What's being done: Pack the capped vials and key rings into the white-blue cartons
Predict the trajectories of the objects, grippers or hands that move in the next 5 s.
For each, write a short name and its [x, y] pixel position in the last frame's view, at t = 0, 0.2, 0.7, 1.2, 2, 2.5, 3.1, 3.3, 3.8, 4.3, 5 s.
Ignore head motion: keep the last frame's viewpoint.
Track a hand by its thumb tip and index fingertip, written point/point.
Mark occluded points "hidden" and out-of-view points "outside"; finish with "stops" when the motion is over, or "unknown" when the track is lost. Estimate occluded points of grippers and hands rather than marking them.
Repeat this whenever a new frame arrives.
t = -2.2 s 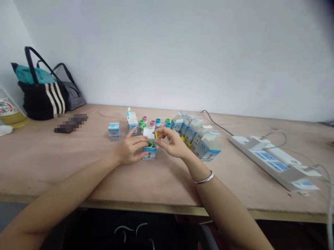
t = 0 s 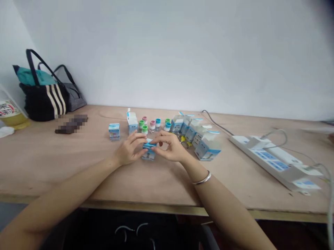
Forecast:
white-blue carton: [149, 151] [149, 151] [149, 151] [150, 151] [114, 140] [114, 137] [114, 132] stops
white-blue carton: [133, 126] [133, 126] [133, 126] [133, 126] [133, 126] [133, 127] [143, 139] [151, 147] [146, 147] stops
green-capped vial: [144, 130] [144, 130] [144, 130] [144, 130] [144, 130] [144, 130] [144, 130] [144, 130] [144, 130] [144, 130] [158, 119]
left hand: [146, 149]/[147, 142] [146, 149]/[148, 142] [146, 149]/[149, 143] [147, 152]/[151, 146] [115, 141]/[115, 134] [130, 126]/[132, 120] [134, 131]/[137, 132] [138, 138]/[143, 139] [142, 148]/[145, 139] [141, 149]/[133, 144] [142, 148]/[134, 143]
right hand: [152, 147]/[150, 144] [155, 144]/[152, 143] [153, 147]/[154, 147] [154, 148]/[154, 145] [154, 147]/[153, 143] [152, 150]/[152, 148] [152, 142]/[150, 127] [156, 136]/[153, 136] [150, 139]/[152, 139] [154, 132]/[155, 133] [160, 120]/[161, 120]

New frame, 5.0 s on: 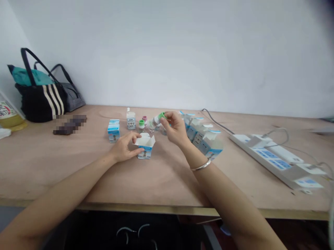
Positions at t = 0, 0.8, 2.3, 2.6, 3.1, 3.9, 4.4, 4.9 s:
white-blue carton: [145, 149] [146, 151] [147, 151] [147, 152] [147, 150] [145, 152] [145, 151] [132, 138]
green-capped vial: [158, 119] [146, 138] [145, 143] [145, 143] [145, 143] hidden hidden hidden
key ring with yellow tag: hidden hidden [149, 135] [150, 142] hidden hidden hidden hidden
left hand: [142, 149]/[134, 144] [145, 151]/[137, 145] [145, 150]/[145, 142] [145, 150]/[145, 141] [144, 150]/[137, 137] [144, 148]/[140, 140] [144, 149]/[145, 145] [134, 139]/[139, 130]
right hand: [160, 120]/[161, 120] [146, 139]/[148, 138] [156, 132]/[159, 130] [150, 134]/[153, 135] [155, 134]/[154, 132] [149, 144]/[149, 141] [149, 151]/[149, 148] [149, 149]/[150, 143]

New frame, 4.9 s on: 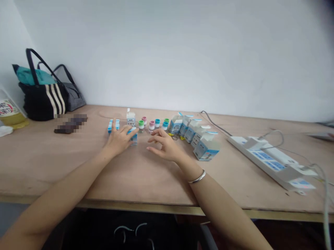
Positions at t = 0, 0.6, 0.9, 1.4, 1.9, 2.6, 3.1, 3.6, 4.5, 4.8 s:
white-blue carton: [131, 137] [125, 129] stops
white-blue carton: [131, 119] [131, 118] [135, 111] [152, 150] [148, 143] [146, 143] [146, 144] [146, 147] stops
pink-capped vial: [151, 126] [151, 126] [151, 126] [151, 126] [151, 126] [152, 125] [151, 127] [145, 139] [146, 142] [146, 142]
key ring with yellow tag: hidden hidden hidden hidden hidden hidden hidden hidden [163, 124] [150, 134]
left hand: [134, 139]/[139, 130] [138, 112]/[132, 114] [134, 103]/[132, 104] [146, 135]/[149, 134] [145, 142]/[147, 137] [143, 144]/[142, 139] [143, 146]/[142, 140] [142, 145]/[140, 141] [142, 145]/[139, 143] [143, 146]/[145, 142]
right hand: [148, 148]/[149, 142] [147, 154]/[147, 151] [150, 146]/[149, 142] [154, 134]/[154, 133] [156, 133]/[155, 132] [153, 126]/[152, 123] [156, 129]/[156, 128] [148, 137]/[147, 135] [158, 128]/[158, 128] [147, 139]/[150, 138]

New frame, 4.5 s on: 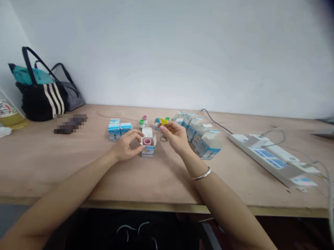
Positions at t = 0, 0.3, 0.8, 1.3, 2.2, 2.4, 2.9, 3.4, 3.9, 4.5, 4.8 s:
key ring with yellow tag: [164, 123] [151, 133] [150, 138] [156, 139] [152, 142] [152, 142] [152, 143] [152, 143] hidden hidden hidden
left hand: [143, 145]/[140, 143] [144, 146]/[146, 142] [144, 145]/[146, 142] [144, 145]/[146, 142] [144, 146]/[144, 139] [145, 146]/[146, 140] [144, 146]/[147, 141] [144, 146]/[140, 133] [145, 146]/[145, 143] [145, 147]/[147, 143] [147, 151]/[147, 147]
right hand: [159, 127]/[159, 127] [148, 139]/[151, 138] [148, 141]/[154, 139] [151, 149]/[150, 137] [153, 138]/[155, 139] [153, 136]/[157, 141] [153, 135]/[155, 136] [158, 134]/[154, 127] [151, 141]/[150, 135] [152, 145]/[152, 144] [152, 151]/[152, 148]

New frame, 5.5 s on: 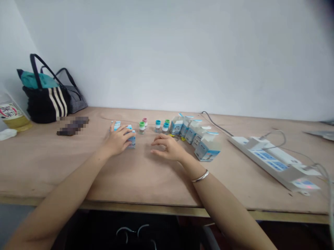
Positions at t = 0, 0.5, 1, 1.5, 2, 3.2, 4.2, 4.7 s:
white-blue carton: [130, 140] [127, 134] [127, 129] stops
white-blue carton: [176, 126] [176, 126] [175, 125] [159, 126] [147, 144] stops
blue-capped vial: [165, 128] [165, 128] [165, 128] [165, 128] [165, 128] [154, 124] [147, 141] [147, 141]
key ring with yellow tag: hidden hidden hidden hidden hidden hidden [165, 139] [154, 129]
left hand: [130, 140]/[136, 136] [128, 133]/[134, 129] [140, 148]/[147, 145] [142, 146]/[148, 136] [143, 148]/[144, 140] [143, 149]/[142, 137] [143, 151]/[146, 142] [143, 151]/[147, 142]
right hand: [152, 151]/[152, 146] [162, 139]/[162, 138] [178, 128]/[174, 122] [161, 129]/[160, 129] [152, 140]/[150, 138] [159, 127]/[160, 125] [165, 141]/[166, 141] [159, 132]/[159, 133]

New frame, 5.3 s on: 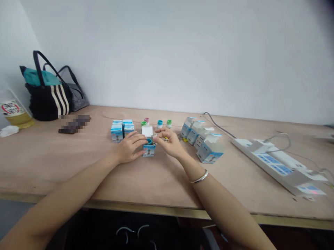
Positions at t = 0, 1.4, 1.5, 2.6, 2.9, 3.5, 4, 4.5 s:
white-blue carton: [149, 148] [150, 147] [150, 147] [149, 147] [133, 142] [127, 138] [127, 137] [126, 135]
white-blue carton: [195, 133] [195, 133] [195, 133] [195, 133] [195, 133] [195, 133] [194, 127] [142, 137]
left hand: [144, 151]/[148, 142] [145, 148]/[144, 138] [145, 147]/[146, 137] [150, 149]/[151, 139] [135, 143]/[139, 136] [130, 140]/[133, 131] [133, 140]/[136, 135] [143, 146]/[146, 132]
right hand: [154, 137]/[157, 141] [153, 137]/[152, 132] [154, 135]/[152, 132] [151, 146]/[150, 141] [153, 141]/[154, 139] [175, 134]/[181, 129] [177, 129]/[182, 124] [143, 145]/[138, 138]

